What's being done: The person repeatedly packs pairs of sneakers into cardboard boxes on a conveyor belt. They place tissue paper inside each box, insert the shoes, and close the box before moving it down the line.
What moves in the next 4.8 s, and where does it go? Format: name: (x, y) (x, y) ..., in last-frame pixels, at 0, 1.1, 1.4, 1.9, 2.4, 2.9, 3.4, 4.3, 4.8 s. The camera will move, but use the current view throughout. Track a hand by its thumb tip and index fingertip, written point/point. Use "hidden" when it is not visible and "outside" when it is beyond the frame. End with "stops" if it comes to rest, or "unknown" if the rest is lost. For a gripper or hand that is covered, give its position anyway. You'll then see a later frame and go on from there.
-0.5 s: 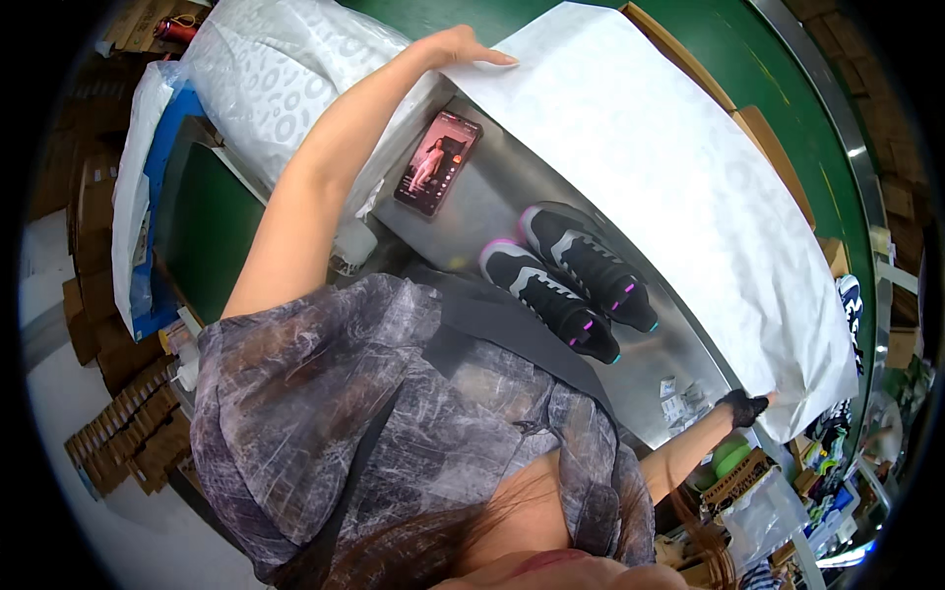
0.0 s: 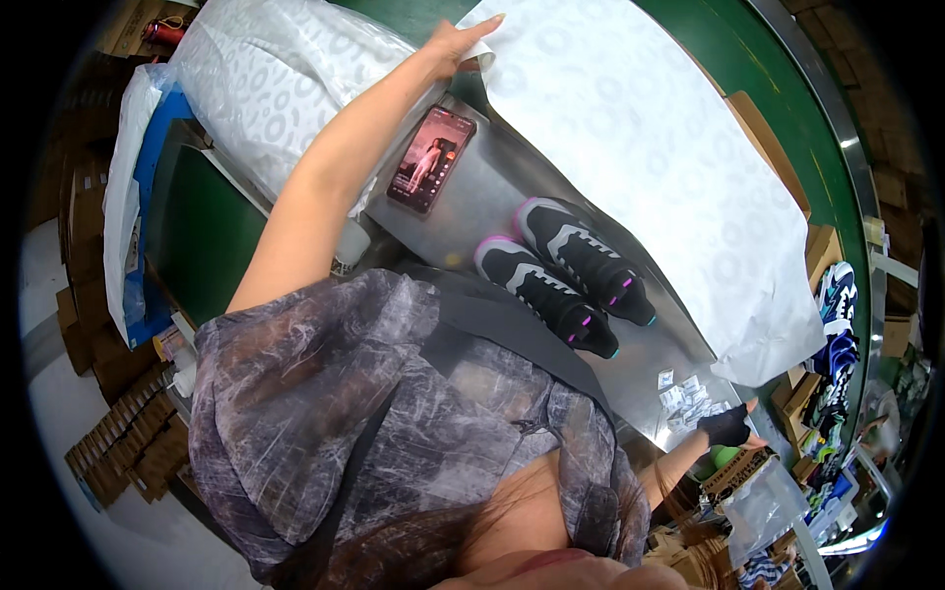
white patterned tissue paper sheet: (657, 177) (694, 147) (671, 121) (708, 151) (708, 151) (708, 151) (757, 154) hidden hidden
black, grey and purple sneaker: (586, 261) (586, 261) (586, 261) (586, 261) (597, 203) (622, 65) (700, 149) hidden hidden
brown cardboard shoebox: (759, 133) (759, 133) (759, 133) (759, 133) (759, 133) (759, 133) (750, 166) (701, 132) (747, 175)
left hand: (504, 27)/(491, 28) (652, 79)/(641, 61) (618, 107)/(628, 73) (607, 187)/(607, 154) (566, 263)/(596, 169) (630, 61)/(606, 68) (638, 99)/(640, 113) (613, 121)/(589, 106) (683, 49)/(687, 103)
right hand: (751, 395)/(753, 423) (578, 108)/(581, 103) (667, 173)/(692, 155) (697, 326)/(694, 321) (648, 312)/(662, 263) (625, 293)/(629, 272) (710, 247)/(730, 240) (673, 252)/(682, 209) (835, 273)/(877, 272)

